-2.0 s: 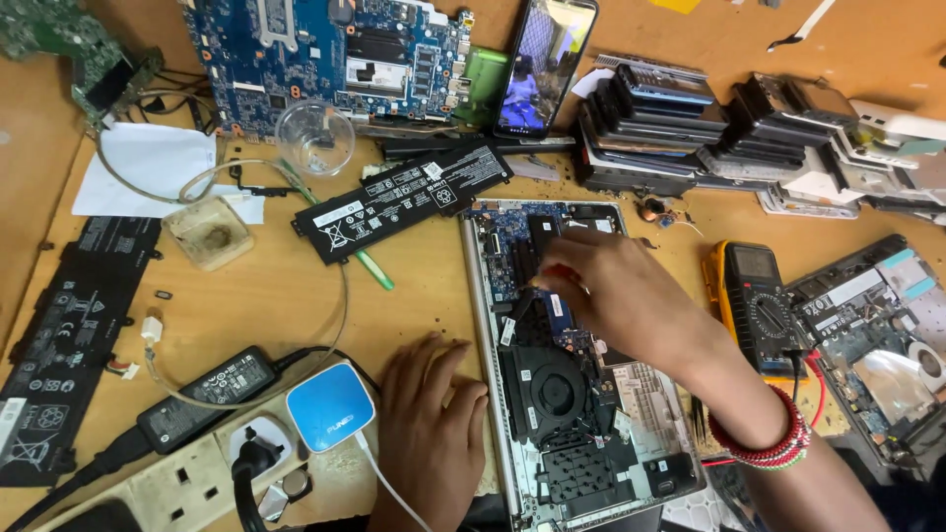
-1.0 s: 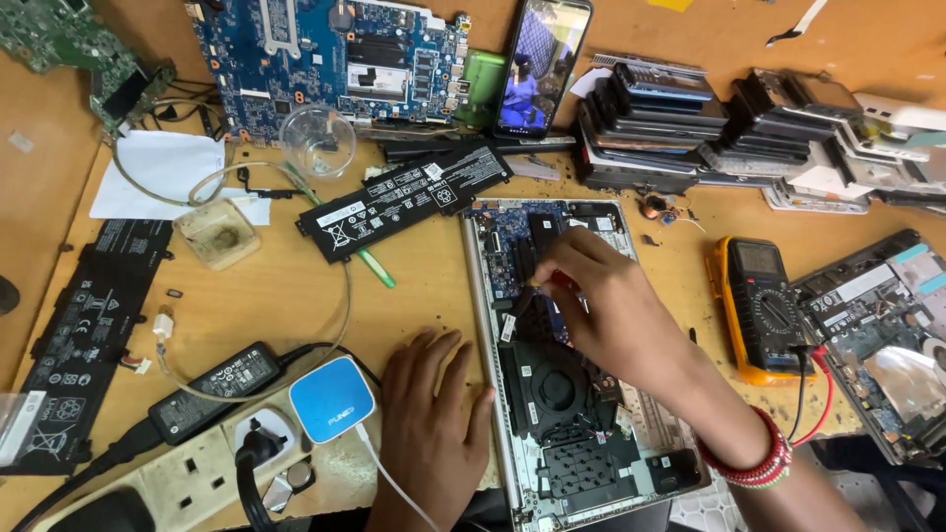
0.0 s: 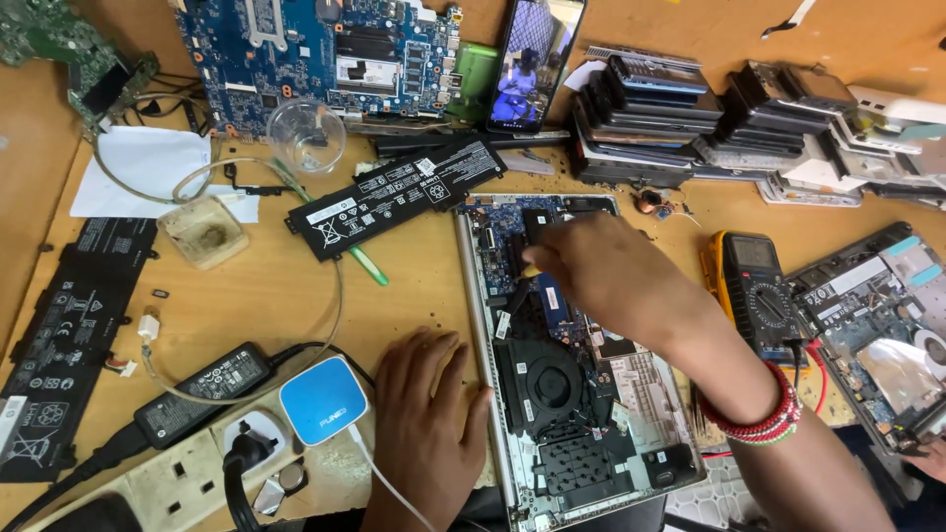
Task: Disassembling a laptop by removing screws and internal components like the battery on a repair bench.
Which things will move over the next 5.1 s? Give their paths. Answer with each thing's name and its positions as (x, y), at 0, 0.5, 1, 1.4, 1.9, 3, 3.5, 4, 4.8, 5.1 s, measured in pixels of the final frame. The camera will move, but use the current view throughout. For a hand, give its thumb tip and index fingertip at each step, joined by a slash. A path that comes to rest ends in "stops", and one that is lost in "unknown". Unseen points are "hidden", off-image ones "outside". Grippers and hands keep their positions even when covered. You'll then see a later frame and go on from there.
red and yellow screwdriver: (535, 269) (528, 270) (512, 339) (514, 361) (604, 345) (725, 371) (659, 398) (652, 402) (664, 402) (664, 400)
left hand: (488, 384)/(467, 348) (487, 382)/(466, 352) (482, 378)/(464, 344) (464, 374)/(466, 374) (482, 386)/(477, 382) (563, 495)/(553, 463) (558, 511)/(557, 491) outside/(533, 490) (532, 525)/(531, 490) (541, 502)/(529, 465)
right hand: (527, 251)/(568, 290) (534, 281)/(504, 272) (516, 353)/(504, 349) (520, 370)/(514, 369) (604, 357)/(599, 350) (725, 364)/(749, 337) (633, 397)/(627, 383) (620, 404)/(604, 400) (644, 410)/(615, 393) (647, 410)/(614, 392)

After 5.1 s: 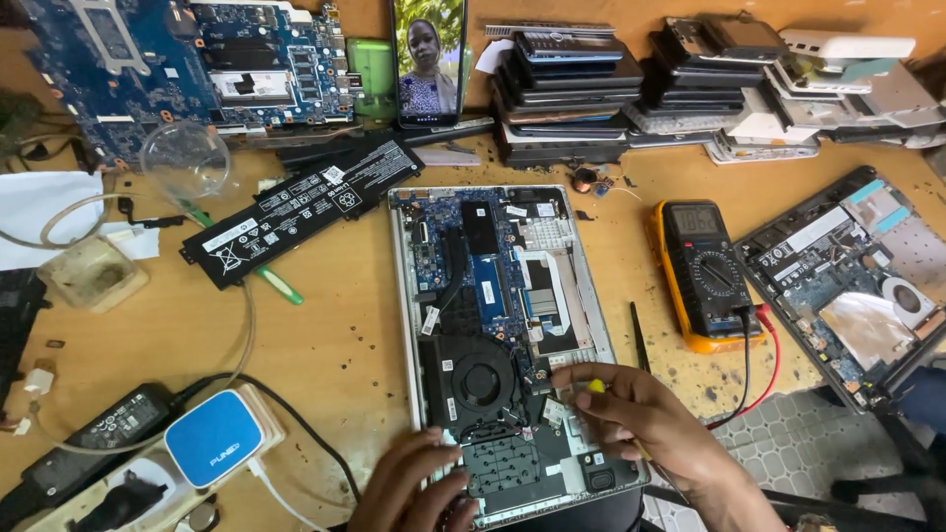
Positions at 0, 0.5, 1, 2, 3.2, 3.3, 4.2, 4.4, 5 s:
red and yellow screwdriver: (597, 390) (632, 355) (574, 340) (580, 368) (586, 364) (586, 363) (571, 333) (557, 326) (578, 349)
left hand: (484, 508)/(465, 472) (459, 433)/(453, 384) (448, 429)/(440, 384) (445, 428)/(437, 388) stops
right hand: (578, 403)/(549, 386) (615, 365)/(616, 301) (552, 342)/(526, 316) (559, 344)/(519, 331) (562, 337)/(530, 321) (562, 336)/(529, 321) (543, 327)/(540, 314) (533, 322)/(526, 315) (550, 320)/(522, 298)

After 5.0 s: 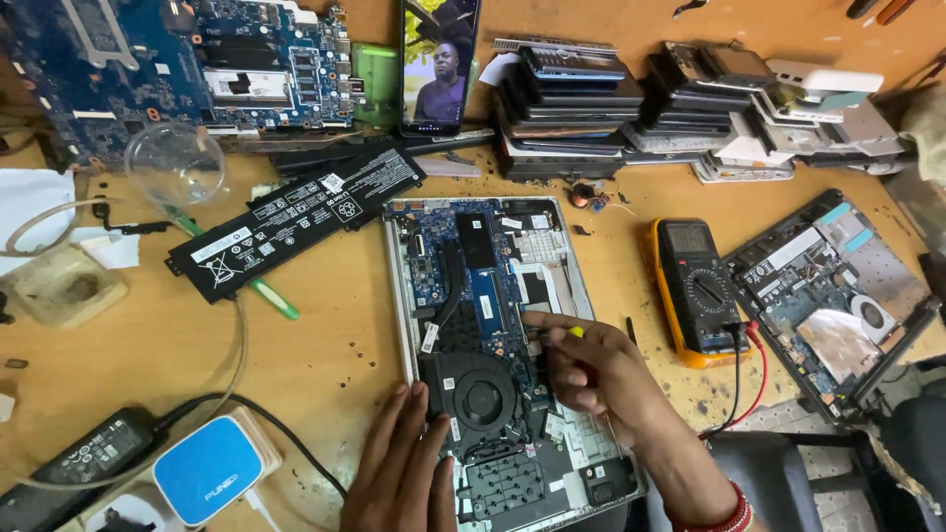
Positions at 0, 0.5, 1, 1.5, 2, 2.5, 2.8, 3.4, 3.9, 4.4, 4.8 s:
red and yellow screwdriver: (585, 369) (587, 359) (584, 322) (627, 332) (571, 231) (559, 223) (557, 227) (543, 230) (543, 231) (542, 232) (541, 222)
right hand: (558, 340)/(527, 317) (539, 368)/(528, 341) (577, 334)/(539, 305) (614, 327)/(582, 311) (553, 237)/(575, 210) (545, 232)/(561, 209) (541, 236)/(550, 220) (534, 231)/(530, 252) (536, 214)/(562, 242) (566, 243)/(532, 258) (533, 242)/(523, 210)

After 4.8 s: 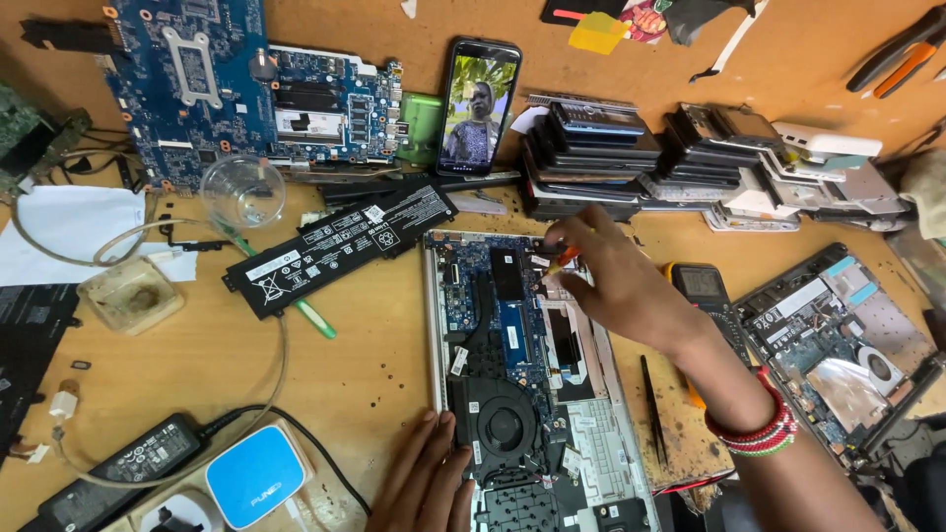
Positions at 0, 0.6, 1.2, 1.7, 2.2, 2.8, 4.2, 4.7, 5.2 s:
red and yellow screwdriver: (563, 260) (564, 269) (569, 267) (490, 362) (456, 389) (574, 291) (620, 229) (623, 231) (613, 233)
left hand: (476, 479)/(469, 452) (477, 480)/(468, 455) (472, 478)/(468, 452) (474, 477)/(448, 417) (459, 476)/(434, 407) (466, 477)/(428, 416) unknown
right hand: (555, 277)/(547, 248) (578, 277)/(560, 283) (574, 272)/(557, 273) (502, 377)/(479, 373) (471, 394)/(443, 398) (573, 300)/(563, 291) (617, 237)/(610, 238) (613, 235)/(607, 238) (600, 226)/(617, 256)

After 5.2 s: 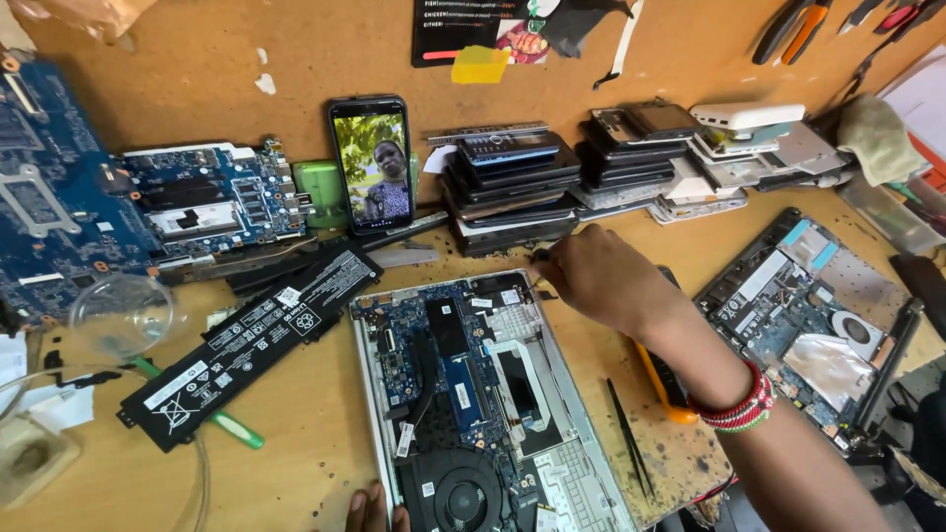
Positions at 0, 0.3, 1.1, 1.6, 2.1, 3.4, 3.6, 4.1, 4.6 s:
red and yellow screwdriver: (544, 269) (535, 272) (542, 268) (538, 271) (537, 273) (374, 525) (442, 428) (533, 316) (523, 318)
left hand: (405, 521)/(381, 495) (401, 523)/(379, 493) (419, 521)/(405, 500) (431, 531)/(405, 502) (427, 531)/(405, 503) outside/(385, 514) outside/(387, 517) outside/(405, 506) outside/(403, 504)
right hand: (529, 265)/(554, 291) (531, 271)/(531, 285) (535, 260)/(546, 279) (541, 282)/(529, 285) (531, 273)/(547, 276) (384, 528)/(362, 531) (468, 422)/(439, 421) (508, 310)/(498, 288) (502, 308)/(492, 295)

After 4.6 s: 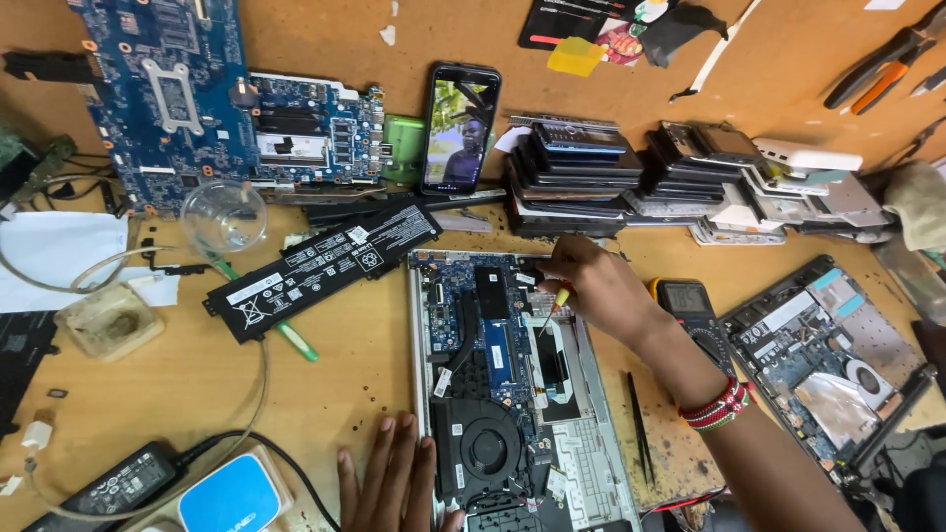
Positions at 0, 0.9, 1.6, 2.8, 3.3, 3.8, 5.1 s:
red and yellow screwdriver: (563, 296) (552, 296) (550, 311) (604, 501) (593, 500) (589, 500) (665, 490)
black M.2 SSD with white labels: (534, 278) (538, 280) (526, 293) (381, 353) stops
left hand: (471, 510)/(429, 437) (449, 502)/(430, 439) (447, 509)/(432, 445) (459, 512)/(457, 450) (465, 514)/(448, 453) stops
right hand: (545, 283)/(538, 269) (553, 312)/(549, 273) (538, 316)/(531, 290) (570, 467)/(563, 449) (557, 473)/(556, 449) (560, 469)/(558, 455) (611, 486)/(569, 459)

